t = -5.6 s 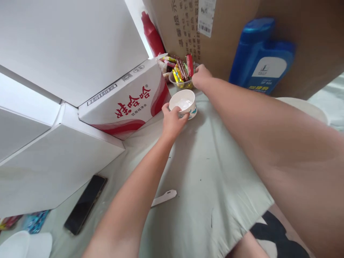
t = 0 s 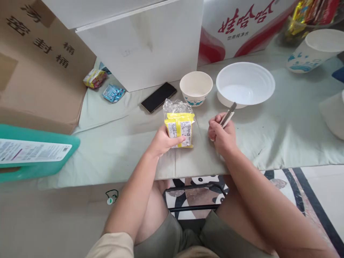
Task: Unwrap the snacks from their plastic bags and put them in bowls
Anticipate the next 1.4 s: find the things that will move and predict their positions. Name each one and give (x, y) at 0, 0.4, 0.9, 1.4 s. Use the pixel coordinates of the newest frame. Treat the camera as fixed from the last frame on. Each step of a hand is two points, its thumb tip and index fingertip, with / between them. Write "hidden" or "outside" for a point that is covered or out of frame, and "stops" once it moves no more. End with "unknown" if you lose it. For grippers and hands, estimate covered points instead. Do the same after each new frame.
yellow snack pack in clear wrapper: (180, 128) (186, 135) (183, 123) (181, 132)
white utility knife: (225, 120) (202, 126) (203, 121) (202, 120)
left hand: (189, 139)/(184, 129) (190, 144)/(185, 125) (190, 141)/(180, 119) (179, 138)/(177, 117)
right hand: (209, 121)/(210, 120) (188, 128)/(188, 125) (197, 114)/(191, 118) (191, 116)/(191, 112)

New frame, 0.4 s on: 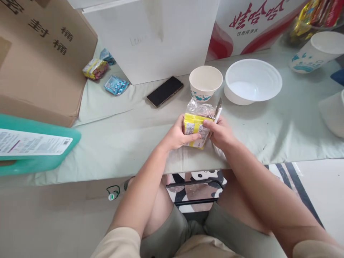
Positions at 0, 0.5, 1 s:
yellow snack pack in clear wrapper: (197, 128) (195, 116) (192, 125)
left hand: (202, 136)/(194, 119) (201, 134)/(190, 112) (191, 130)/(186, 110)
right hand: (201, 120)/(199, 118) (211, 106)/(203, 111) (205, 108)/(202, 105)

